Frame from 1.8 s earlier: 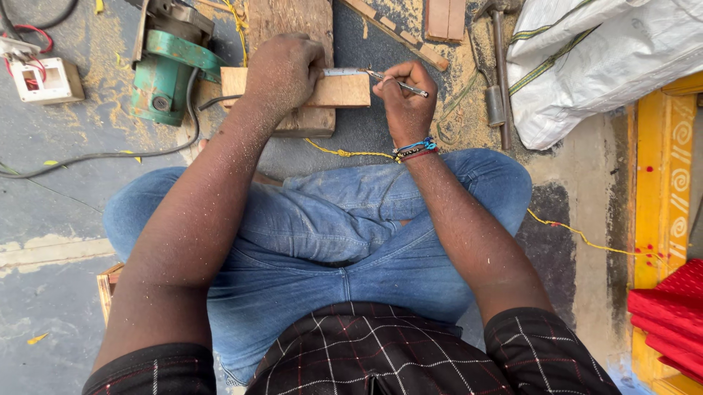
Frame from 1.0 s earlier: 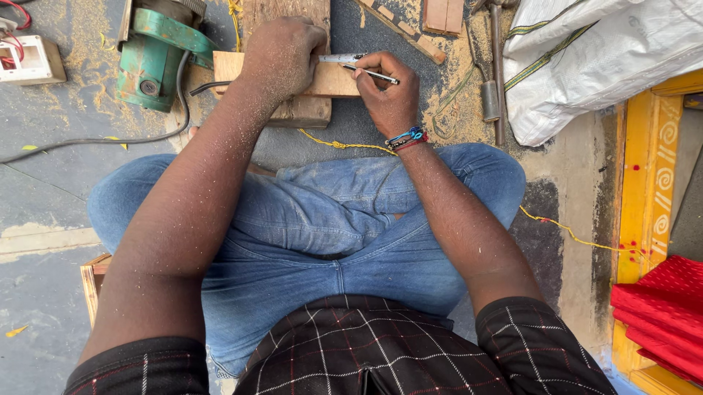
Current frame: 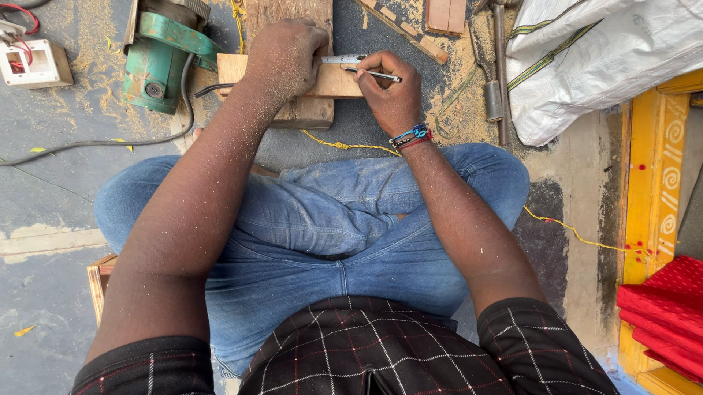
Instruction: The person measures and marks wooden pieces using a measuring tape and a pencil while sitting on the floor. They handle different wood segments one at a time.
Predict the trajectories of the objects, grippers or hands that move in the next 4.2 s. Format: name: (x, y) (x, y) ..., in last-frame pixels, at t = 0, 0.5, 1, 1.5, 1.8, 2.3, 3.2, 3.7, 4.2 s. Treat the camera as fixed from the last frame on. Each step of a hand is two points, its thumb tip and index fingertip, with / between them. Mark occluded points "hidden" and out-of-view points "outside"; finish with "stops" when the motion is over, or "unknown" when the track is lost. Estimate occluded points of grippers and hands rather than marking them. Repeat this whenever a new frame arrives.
white and blue measuring tape: (328, 59) (328, 83) (328, 106) (328, 129) (334, 121) (329, 129) (340, 130) (339, 140) (345, 146)
silver and black pencil: (375, 75) (432, 71) (407, 71) (378, 86) (363, 58) (350, 64) (350, 70) (342, 59) (342, 55)
light rectangular wooden piece: (299, 79) (299, 79) (299, 79) (299, 79) (299, 79) (284, 74) (292, 78) stops
left hand: (312, 55)/(317, 50) (310, 49)/(307, 42) (309, 36)/(305, 32) (340, 85)/(334, 78) (331, 85)/(321, 85) (329, 93)/(312, 89) (333, 99)/(308, 96) (333, 105)/(310, 106) (331, 116)/(328, 110)
right hand: (360, 69)/(360, 72) (406, 49)/(406, 55) (392, 58)/(384, 50) (350, 88)/(354, 42) (340, 88)/(343, 45) (342, 98)/(334, 56) (340, 103)/(332, 61) stops

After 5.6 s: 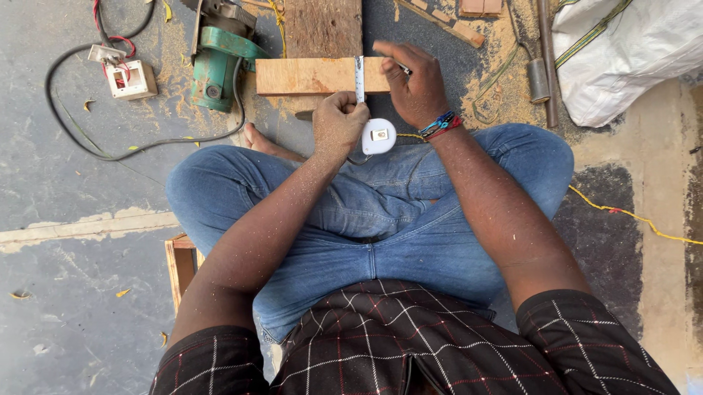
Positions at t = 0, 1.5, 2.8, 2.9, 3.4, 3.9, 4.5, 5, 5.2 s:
white and blue measuring tape: (378, 135) (380, 135) (380, 134) (372, 135) (351, 144) (373, 75) (353, 64) (345, 70) (343, 72)
silver and black pencil: (400, 66) (386, 75) (410, 80) (421, 65) (423, 47) (413, 58) (422, 57) (416, 64) (410, 66)
left hand: (361, 106)/(360, 101) (362, 109)/(361, 102) (361, 102)/(363, 104) (353, 92)/(361, 102) (366, 88)/(366, 102) (356, 87)/(354, 70) (322, 57)/(323, 52) (320, 68)/(322, 62) (320, 71)/(321, 63)
right hand: (381, 61)/(378, 43) (381, 73)/(379, 74) (394, 76)/(396, 85) (404, 61)/(405, 70) (414, 46)/(405, 43) (394, 65)/(398, 65) (409, 60)/(410, 55) (397, 67)/(399, 64) (392, 69)/(398, 64)

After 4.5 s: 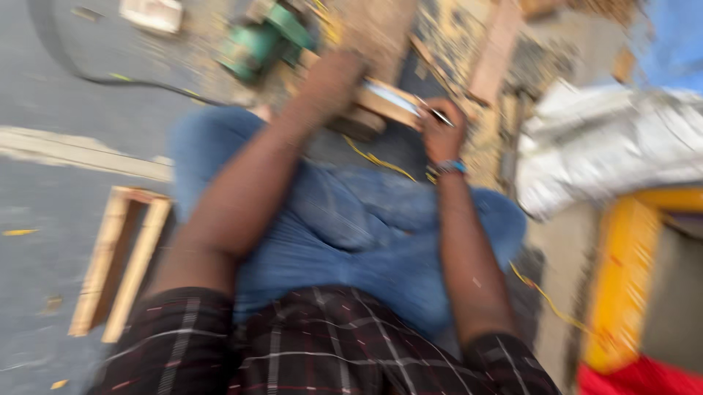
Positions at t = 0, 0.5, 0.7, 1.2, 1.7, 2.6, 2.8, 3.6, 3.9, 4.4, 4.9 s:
white and blue measuring tape: (382, 94) (375, 96) (373, 97) (373, 96) (377, 96) (370, 40) (374, 36) (357, 188) (357, 179) (362, 166) (339, 154)
silver and black pencil: (436, 113) (432, 116) (427, 116) (421, 115) (420, 113) (370, 170) (359, 182) (368, 234) (371, 248) stops
left hand: (360, 77)/(362, 74) (356, 86)/(359, 81) (354, 87)/(358, 82) (354, 92)/(363, 83) (357, 91)/(368, 77) (385, 5)/outside outside (384, 193)/(394, 183) (367, 186)/(381, 171) (281, 9)/(274, 11) (244, 55)/(238, 56)
right hand: (425, 110)/(429, 107) (417, 112)/(420, 110) (413, 111)/(419, 110) (410, 107)/(417, 109) (410, 107)/(418, 107) (401, 134)/(395, 142) (364, 185)/(363, 188) (380, 229)/(376, 227) (387, 191)/(388, 194) (388, 178)/(394, 180) (386, 120)/(401, 82)

